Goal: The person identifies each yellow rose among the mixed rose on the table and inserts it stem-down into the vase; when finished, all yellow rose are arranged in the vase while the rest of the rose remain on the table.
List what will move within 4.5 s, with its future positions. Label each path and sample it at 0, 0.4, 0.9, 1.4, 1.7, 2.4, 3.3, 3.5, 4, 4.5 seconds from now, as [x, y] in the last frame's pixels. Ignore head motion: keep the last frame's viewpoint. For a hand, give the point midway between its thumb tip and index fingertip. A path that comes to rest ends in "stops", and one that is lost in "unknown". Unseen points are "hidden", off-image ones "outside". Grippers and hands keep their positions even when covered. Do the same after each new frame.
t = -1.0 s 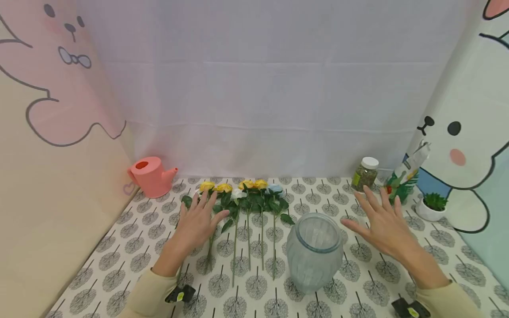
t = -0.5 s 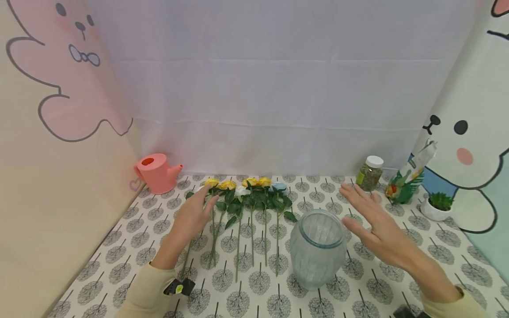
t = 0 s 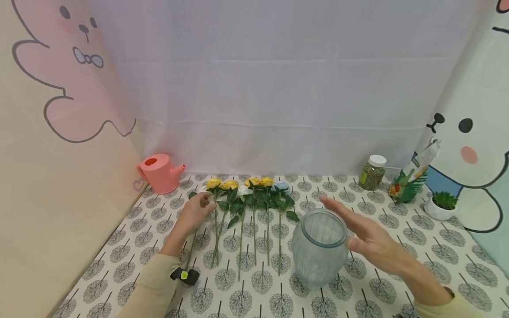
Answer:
yellow rose: [216, 214] [216, 214] [216, 212] [215, 213] [216, 213] [224, 195] [244, 156] [245, 144] [271, 161] [286, 179]
left hand: [213, 199] [214, 197] [215, 198] [215, 200] [213, 197] [223, 175] [237, 140] [235, 130] [264, 151] [284, 166]
right hand: [333, 215] [323, 225] stops

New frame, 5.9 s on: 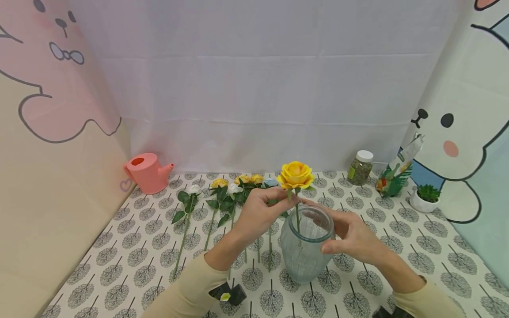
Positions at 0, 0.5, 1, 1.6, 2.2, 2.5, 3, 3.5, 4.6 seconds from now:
yellow rose: [215, 211] [215, 211] [215, 211] [215, 211] [215, 211] [215, 212] [213, 209] [209, 200] [223, 184]
left hand: [298, 199] [301, 202] [293, 201] [232, 172] [214, 192] [214, 195] [213, 193] [211, 181] [205, 164]

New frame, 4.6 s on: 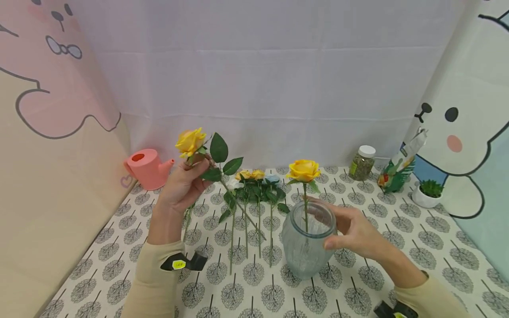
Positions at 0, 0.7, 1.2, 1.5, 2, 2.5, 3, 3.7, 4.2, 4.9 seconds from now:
yellow rose: [222, 180] [205, 167] [246, 176] [266, 184] [280, 192] [294, 197] [297, 204] [302, 207] stops
left hand: [205, 160] [173, 150] [224, 165] [246, 173] [267, 179] [285, 184] [294, 183] [299, 193] [283, 192] [239, 182]

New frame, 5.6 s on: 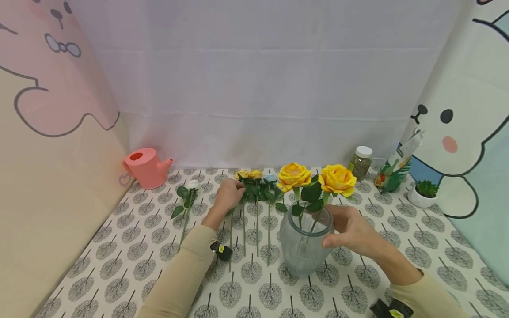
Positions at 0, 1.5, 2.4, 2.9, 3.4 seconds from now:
yellow rose: [243, 204] [240, 189] [229, 181] [208, 172] [251, 182]
left hand: [244, 187] [238, 170] [210, 157] [176, 154] [224, 166]

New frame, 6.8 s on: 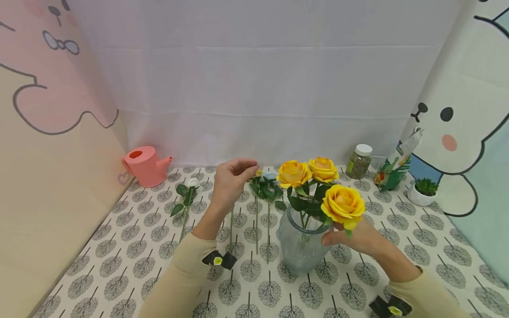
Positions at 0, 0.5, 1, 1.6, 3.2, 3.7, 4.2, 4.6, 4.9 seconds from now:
yellow rose: [257, 202] [257, 202] [257, 203] [256, 203] [224, 178] [228, 183] hidden [269, 216] [278, 223]
left hand: [257, 168] [251, 186] [253, 184] [255, 183] [202, 147] [194, 155] [220, 178] [233, 188] [242, 195]

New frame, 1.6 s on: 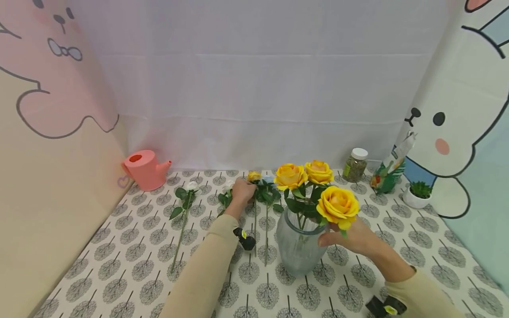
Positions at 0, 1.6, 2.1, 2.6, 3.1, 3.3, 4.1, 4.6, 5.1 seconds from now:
yellow rose: [254, 205] [222, 175] [225, 176] [248, 192] [256, 196] [264, 201] [277, 189] [280, 187] [284, 188]
left hand: [253, 186] [202, 149] [194, 157] [220, 179] [231, 188] [240, 195] [264, 167] [277, 176] [282, 187]

